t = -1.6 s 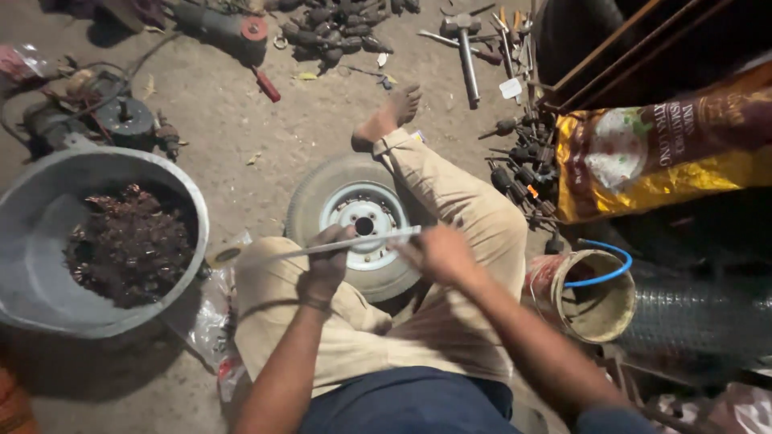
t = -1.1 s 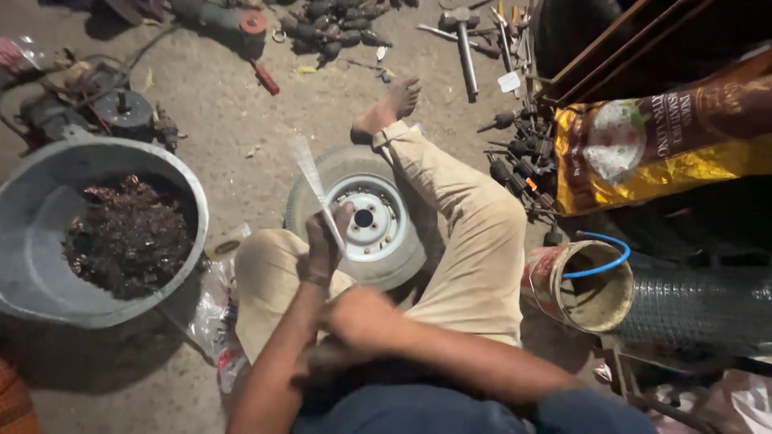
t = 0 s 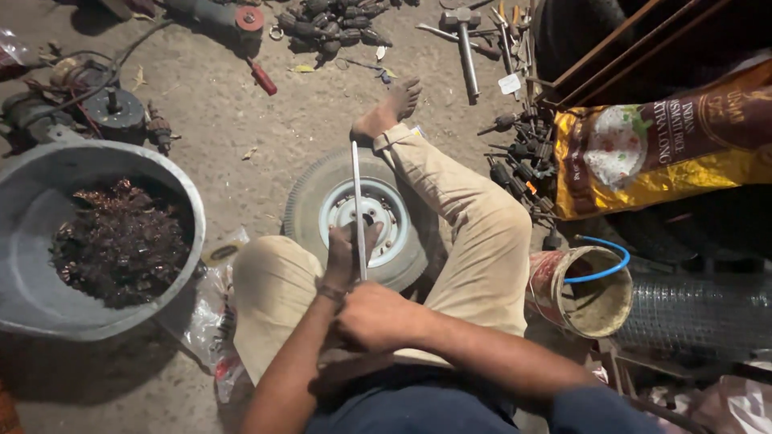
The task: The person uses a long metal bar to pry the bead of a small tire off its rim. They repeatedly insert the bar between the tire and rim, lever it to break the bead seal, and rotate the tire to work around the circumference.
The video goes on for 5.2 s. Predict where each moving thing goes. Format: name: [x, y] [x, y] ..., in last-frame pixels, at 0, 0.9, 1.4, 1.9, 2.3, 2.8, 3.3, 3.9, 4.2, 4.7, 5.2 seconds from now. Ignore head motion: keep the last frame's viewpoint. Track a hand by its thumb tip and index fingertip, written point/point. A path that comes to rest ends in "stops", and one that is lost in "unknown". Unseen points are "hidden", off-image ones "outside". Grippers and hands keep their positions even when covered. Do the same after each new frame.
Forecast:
metal T-handle socket wrench: [361, 229] [364, 236] [346, 228] [358, 232] [367, 238] [350, 224] [345, 229] [371, 245] [372, 238] [364, 234] [350, 234]
left hand: [375, 228]/[368, 240] [382, 230]/[376, 238] [363, 218]/[363, 221] [367, 230]/[367, 234] [372, 226]/[373, 230] [364, 217]/[366, 223] [369, 224]/[365, 234] [386, 235]/[379, 244] [382, 224]/[375, 236] [375, 233]/[375, 235] [367, 223]/[368, 229]
right hand: [340, 348]/[348, 337] [286, 313]/[291, 303] [330, 348]/[330, 339] [364, 238]/[387, 231] [290, 271]/[291, 251] [310, 351]/[312, 336] [340, 370]/[365, 350] [287, 317]/[291, 292] [316, 360]/[316, 339] [386, 233]/[396, 236] [327, 364]/[338, 348]

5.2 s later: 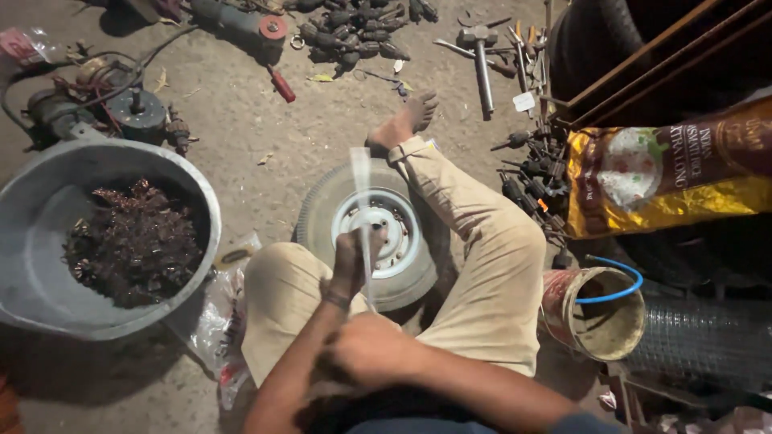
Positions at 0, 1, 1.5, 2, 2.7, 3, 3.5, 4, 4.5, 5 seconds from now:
metal T-handle socket wrench: [365, 245] [404, 263] [385, 263] [378, 255] [383, 255] [404, 278] [400, 254] [420, 264] [419, 246] [416, 265]
left hand: [382, 234]/[383, 239] [410, 264]/[402, 268] [407, 255]/[393, 265] [396, 246]/[385, 260] [399, 250]/[390, 256] [401, 270]/[403, 261] [352, 237]/[348, 231] [371, 270]/[365, 258] [368, 260]/[357, 258] [308, 226]/[309, 218]
right hand: [337, 375]/[348, 360] [411, 236]/[430, 245] [405, 314]/[418, 309] [377, 359]/[392, 346] [453, 249]/[466, 263] [402, 293]/[419, 262] [408, 278]/[415, 271] [429, 295]/[430, 283] [419, 267]/[427, 259] [417, 270]/[420, 263]

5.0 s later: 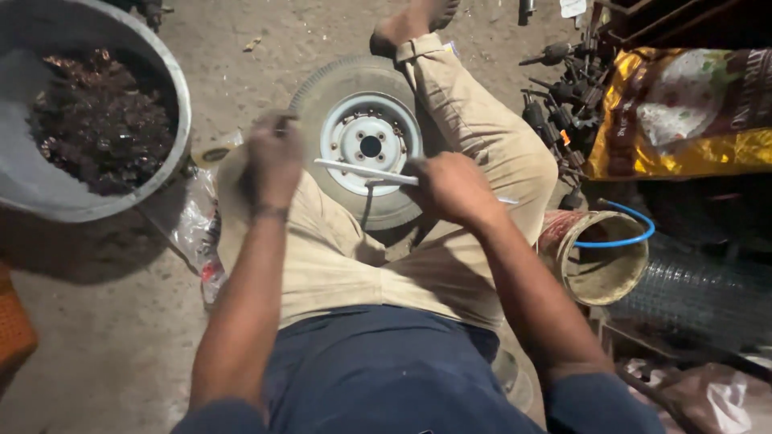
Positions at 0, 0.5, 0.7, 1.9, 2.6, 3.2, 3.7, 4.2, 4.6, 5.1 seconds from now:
metal T-handle socket wrench: [408, 181] [398, 176] [391, 177] [372, 173] [367, 179] [372, 163] [398, 167] [381, 163] [397, 155] [378, 172]
left hand: [292, 124]/[294, 115] [389, 182]/[363, 174] [371, 182]/[358, 172] [356, 222]/[345, 225] [383, 174]/[368, 162] [355, 181]/[340, 171] [406, 214]/[394, 197] [369, 161]/[351, 154] [369, 219]/[358, 172] [431, 143]/[429, 111]
right hand: [409, 187]/[413, 179] [440, 188]/[447, 181] [448, 185]/[460, 176] [390, 96]/[397, 85] [354, 191]/[342, 178] [401, 109]/[409, 84] [391, 188]/[362, 133] [403, 183]/[403, 147] [394, 144]/[457, 110] [378, 180]/[368, 153]

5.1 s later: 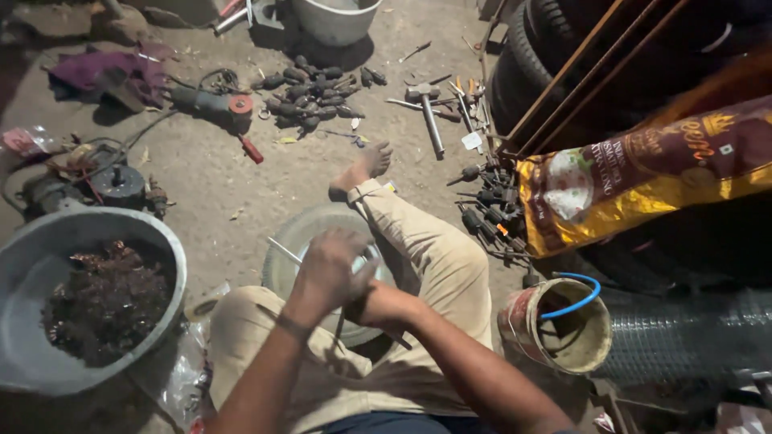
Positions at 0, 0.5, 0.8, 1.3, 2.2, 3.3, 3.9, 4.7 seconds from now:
metal T-handle socket wrench: [340, 293] [355, 284] [362, 295] [347, 295] [340, 293] [348, 283] [357, 280] [344, 277]
left hand: [373, 261]/[366, 239] [334, 308]/[322, 302] [356, 358]/[342, 320] [332, 263]/[318, 271] [335, 257]/[315, 259] [378, 282]/[369, 273] [342, 316]/[331, 299] [335, 232]/[328, 229]
right hand: [344, 301]/[333, 281] [398, 228]/[400, 231] [342, 297]/[363, 258] [359, 336]/[361, 284] [368, 311]/[351, 282] [359, 313]/[354, 296] [405, 210]/[406, 207] [348, 334]/[353, 277]

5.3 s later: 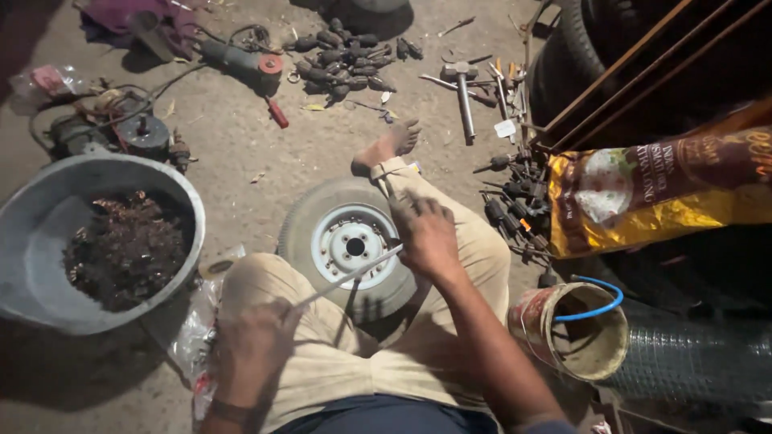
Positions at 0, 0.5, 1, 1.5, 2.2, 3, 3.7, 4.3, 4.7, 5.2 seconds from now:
metal T-handle socket wrench: [351, 276] [365, 276] [373, 265] [359, 260] [376, 265] [385, 269] [387, 276] [378, 275] [366, 276] [359, 261]
left hand: [305, 308]/[288, 315] [375, 328]/[364, 314] [380, 241]/[363, 238] [392, 293]/[382, 254] [383, 251]/[392, 253] [396, 260]/[393, 263] [398, 268]/[398, 264] [396, 267]/[393, 272] [382, 258]/[375, 267] [388, 266]/[375, 275]
right hand: [409, 251]/[395, 204] [370, 277]/[366, 227] [396, 258]/[400, 252] [296, 228]/[277, 207] [384, 216]/[403, 220] [401, 205]/[410, 209] [385, 222]/[404, 224] [433, 233]/[442, 246] [336, 323]/[337, 316] [451, 281]/[472, 300]

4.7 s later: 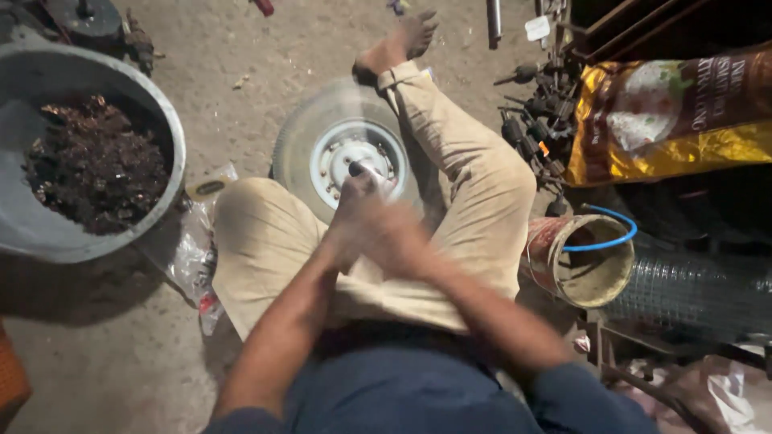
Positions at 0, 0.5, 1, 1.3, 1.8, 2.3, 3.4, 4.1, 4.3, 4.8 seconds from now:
metal T-handle socket wrench: [372, 199] [365, 183] [381, 195] [410, 190] [423, 168] [417, 160] [396, 165] [424, 189] [389, 188] [423, 183]
left hand: [390, 180]/[381, 189] [396, 189]/[381, 199] [364, 200]/[368, 190] [353, 191]/[361, 181] [381, 220]/[396, 187] [356, 171]/[354, 153] [362, 129]/[348, 131] [415, 213]/[388, 210] [373, 229]/[363, 233] [424, 239]/[405, 241]
right hand: [344, 254]/[345, 245] [471, 212]/[492, 232] [388, 218]/[395, 209] [429, 227]/[425, 213] [424, 195]/[433, 186] [424, 184]/[437, 177] [429, 184]/[440, 175] [432, 143]/[441, 136] [410, 122]/[421, 109] [414, 186]/[397, 149]

